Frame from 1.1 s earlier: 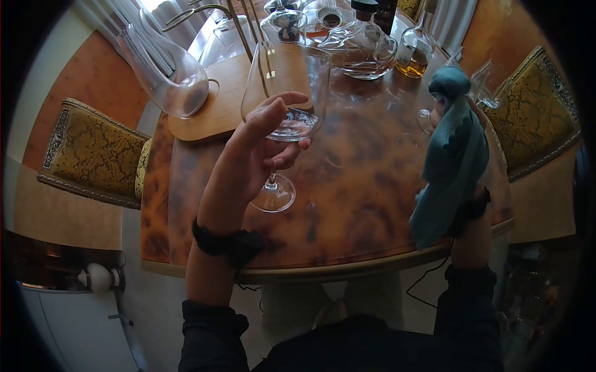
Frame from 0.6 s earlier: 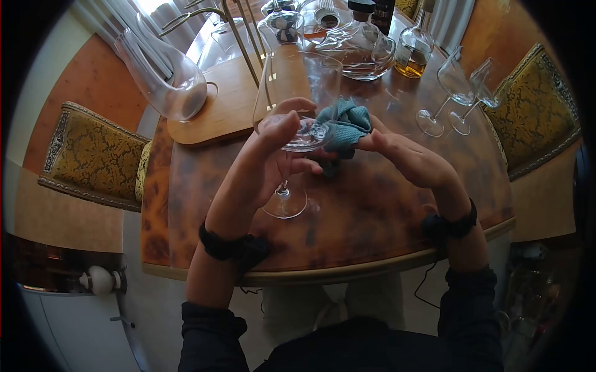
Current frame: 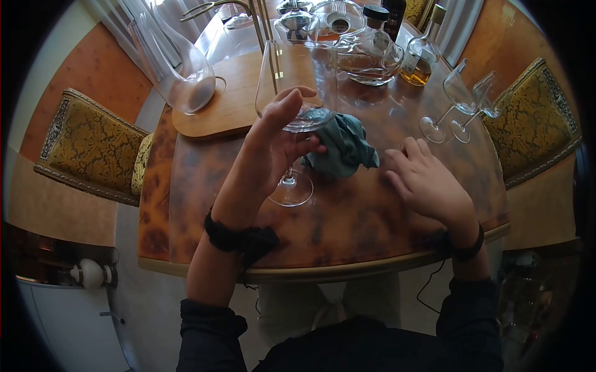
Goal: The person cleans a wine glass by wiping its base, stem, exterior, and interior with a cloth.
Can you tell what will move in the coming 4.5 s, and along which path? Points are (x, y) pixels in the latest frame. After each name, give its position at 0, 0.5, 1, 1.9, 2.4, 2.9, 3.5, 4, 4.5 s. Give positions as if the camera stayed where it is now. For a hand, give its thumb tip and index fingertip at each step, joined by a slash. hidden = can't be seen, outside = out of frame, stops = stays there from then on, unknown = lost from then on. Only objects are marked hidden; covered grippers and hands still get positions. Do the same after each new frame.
large clear wine glass: (296, 106) (305, 113) (293, 106) (310, 127) (330, 142) (329, 144) (325, 138) (336, 146) (337, 140)
teal cleaning cloth: (342, 146) (342, 146) (342, 146) (400, 121) (370, 136) (373, 134) (360, 141) (367, 132) (366, 127)
left hand: (280, 91)/(314, 94) (292, 97)/(323, 99) (266, 88)/(312, 92) (309, 115)/(325, 105) (358, 166)/(343, 99) (353, 170)/(343, 107) (351, 150)/(338, 92) (361, 177)/(332, 115) (364, 168)/(344, 99)
right hand: (396, 174)/(396, 157) (406, 217)/(388, 213) (387, 206)/(383, 206) (403, 106)/(399, 92) (361, 134)/(353, 103) (364, 133)/(366, 120) (346, 132)/(339, 147) (355, 135)/(360, 132) (356, 133)/(357, 135)

